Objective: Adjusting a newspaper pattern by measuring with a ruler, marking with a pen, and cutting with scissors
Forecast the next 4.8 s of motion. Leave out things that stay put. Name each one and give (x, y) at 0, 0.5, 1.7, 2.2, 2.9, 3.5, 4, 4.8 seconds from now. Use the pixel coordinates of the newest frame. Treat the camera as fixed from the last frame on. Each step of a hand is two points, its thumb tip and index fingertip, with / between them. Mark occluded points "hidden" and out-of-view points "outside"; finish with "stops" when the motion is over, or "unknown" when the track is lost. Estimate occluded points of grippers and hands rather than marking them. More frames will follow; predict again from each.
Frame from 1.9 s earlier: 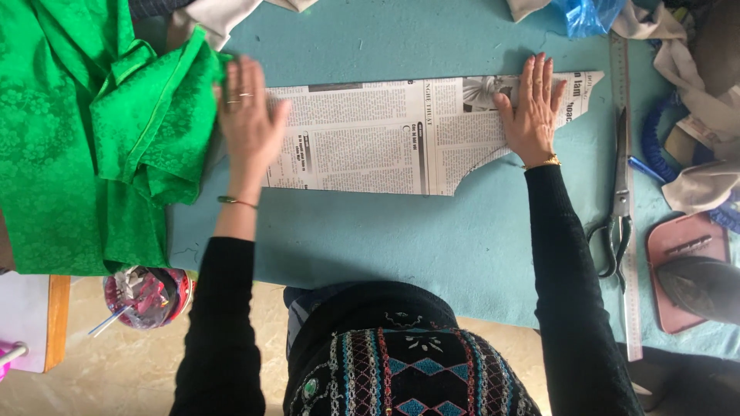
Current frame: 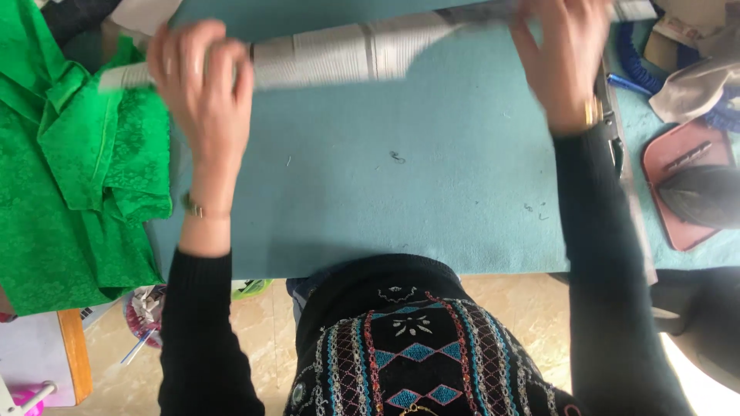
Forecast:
newspaper pattern: (364, 51) (370, 161) (383, 178) stops
clear plastic ruler: (619, 139) (619, 139) (619, 139) (619, 139) (619, 139) (614, 124) (661, 144) (325, 176)
blue pen: (632, 86) (632, 86) (632, 86) (613, 82) (600, 163) (638, 206) (675, 231) (444, 137)
left hand: (242, 52)/(241, 62) (290, 204)/(298, 202) (381, 245)/(377, 205) (344, 218)/(326, 182) (342, 219)/(326, 183) (306, 206)/(282, 175) (347, 204)/(328, 168) (216, 198)/(218, 182)

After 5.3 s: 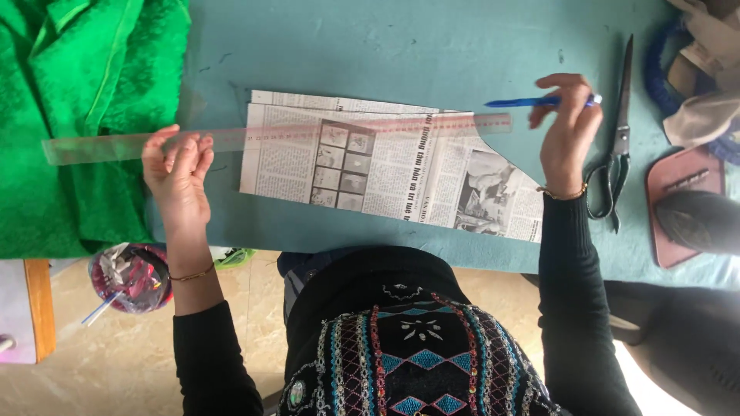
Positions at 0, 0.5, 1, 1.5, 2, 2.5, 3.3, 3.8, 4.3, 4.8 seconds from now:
clear plastic ruler: (280, 138) (280, 130) (268, 128) (267, 123) (266, 123) (271, 121) (283, 120) stops
blue pen: (541, 102) (510, 103) (501, 106) (472, 110) (439, 113) (421, 113) (391, 111) (341, 99) (302, 100) (273, 103)
left hand: (194, 141)/(175, 133) (191, 135)/(174, 128) (188, 130)/(171, 124) (189, 125)/(173, 120) (196, 124)/(184, 117) (200, 117)/(190, 113) (200, 114)/(194, 115) (197, 114)/(191, 117) stops
right hand: (572, 83)/(534, 89) (503, 95)/(505, 103) (494, 100)/(495, 107) (465, 103)/(468, 108) (428, 107)/(434, 109) (410, 106)/(415, 108) (373, 104)/(382, 109) (329, 97)/(334, 96) (292, 97)/(301, 101) (262, 101)/(268, 102)

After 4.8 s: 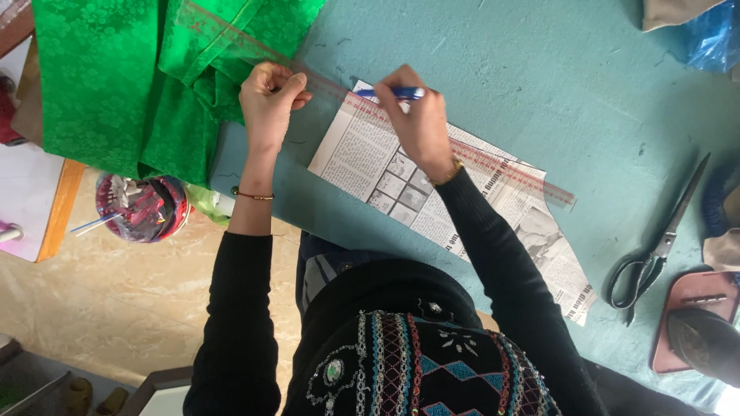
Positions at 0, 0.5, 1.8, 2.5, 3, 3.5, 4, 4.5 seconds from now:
clear plastic ruler: (376, 111) (373, 122) (562, 96) stops
blue pen: (390, 92) (485, 146) (615, 102) stops
large black-handled scissors: (664, 245) hidden (664, 246) (705, 311) (670, 263) (636, 221) (613, 194) (613, 191)
left hand: (303, 75)/(293, 80) (295, 93)/(286, 92) (499, 228)/(500, 194) (531, 221)/(521, 182) (528, 212)/(520, 178) stops
right hand: (379, 86)/(383, 90) (441, 174)/(460, 166) (625, 278)/(657, 266) (688, 333)/(672, 293) (707, 270)/(635, 261) (667, 234)/(598, 196) (632, 215)/(601, 181) (632, 212)/(601, 175)

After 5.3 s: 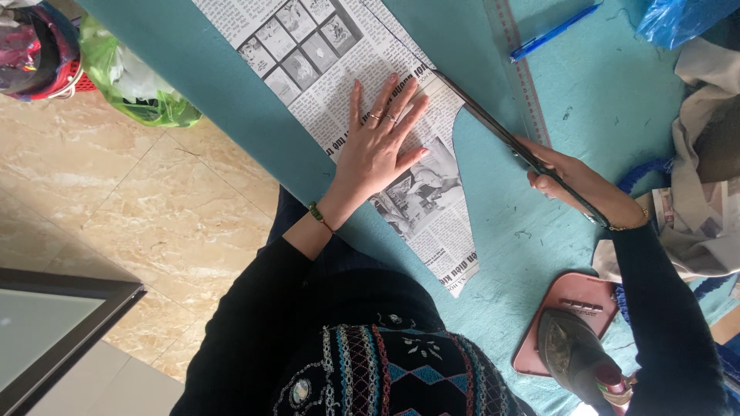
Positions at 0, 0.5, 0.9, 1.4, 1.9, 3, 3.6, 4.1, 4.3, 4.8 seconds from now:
large black-handled scissors: (517, 146) (510, 146) (497, 137) (494, 135) (473, 120) (435, 93) (410, 78) (394, 68) (373, 58) (355, 51)
left hand: (429, 149)/(428, 94) (432, 148)/(418, 90) (432, 149)/(413, 87) (432, 147)/(407, 84) (351, 31)/outside (330, 23)/outside (321, 16)/outside (319, 16)/outside stops
right hand: (533, 185)/(515, 140) (522, 177)/(505, 136) (508, 170)/(489, 128) (508, 169)/(487, 126) (486, 155)/(469, 109) (443, 131)/(442, 83) (415, 115)/(411, 69) (394, 104)/(394, 57) (371, 93)/(370, 42) (350, 83)/(351, 34)

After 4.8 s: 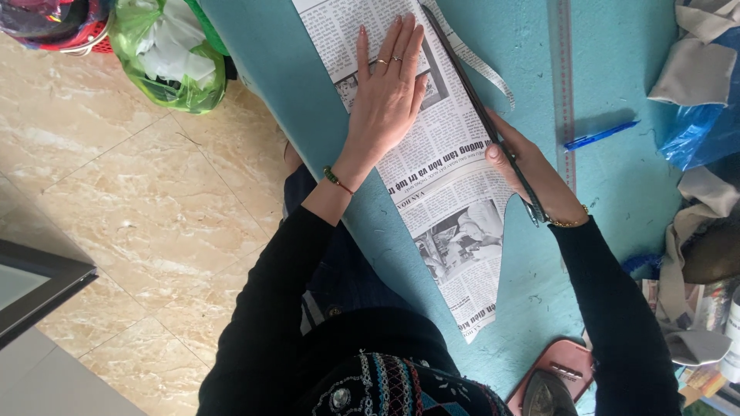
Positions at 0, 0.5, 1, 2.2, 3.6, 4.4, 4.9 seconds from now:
newspaper pattern: (425, 139) (425, 139) (425, 139) (425, 139) (425, 139) (425, 149) (461, 74)
large black-handled scissors: (486, 120) (472, 103) (465, 88) (477, 76) (541, 258) stops
left hand: (427, 71)/(421, 27) (427, 70)/(419, 26) (426, 70)/(419, 26) (431, 74)/(422, 30) (442, 88)/(449, 67) (403, 88)/(415, 50) (382, 31)/outside
right hand: (490, 151)/(472, 101) (471, 130)/(455, 79) (454, 106)/(445, 61) (468, 102)/(478, 53) (512, 284)/(548, 266) (487, 235)/(495, 236) (529, 255)/(540, 254)

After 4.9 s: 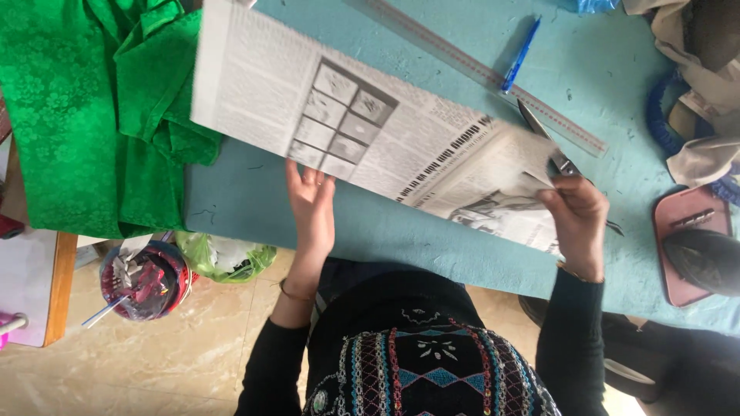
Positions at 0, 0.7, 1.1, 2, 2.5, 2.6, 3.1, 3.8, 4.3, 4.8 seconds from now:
newspaper pattern: (387, 139) (141, 31) (372, 77) (372, 158) stops
large black-handled scissors: (562, 164) (562, 164) (562, 164) (562, 164) (562, 164) (562, 164) (562, 164) (562, 164) (578, 174) (575, 225)
left hand: (326, 176)/(289, 149) (255, 61)/outside (451, 148)/(463, 112) (449, 241)/(466, 205) (380, 151)/(367, 115) (368, 142)/(348, 105) (371, 134)/(349, 99) (460, 201)/(463, 151) (466, 202)/(483, 168) (468, 214)/(498, 199)
right hand: (541, 193)/(548, 187) (559, 181)/(570, 171) (570, 189)/(596, 170) (559, 194)/(594, 175) (429, 209)/(447, 172) (431, 209)/(448, 174) (430, 208)/(448, 174) (497, 223)/(535, 198) (571, 215)/(607, 192) (560, 261)/(576, 238)

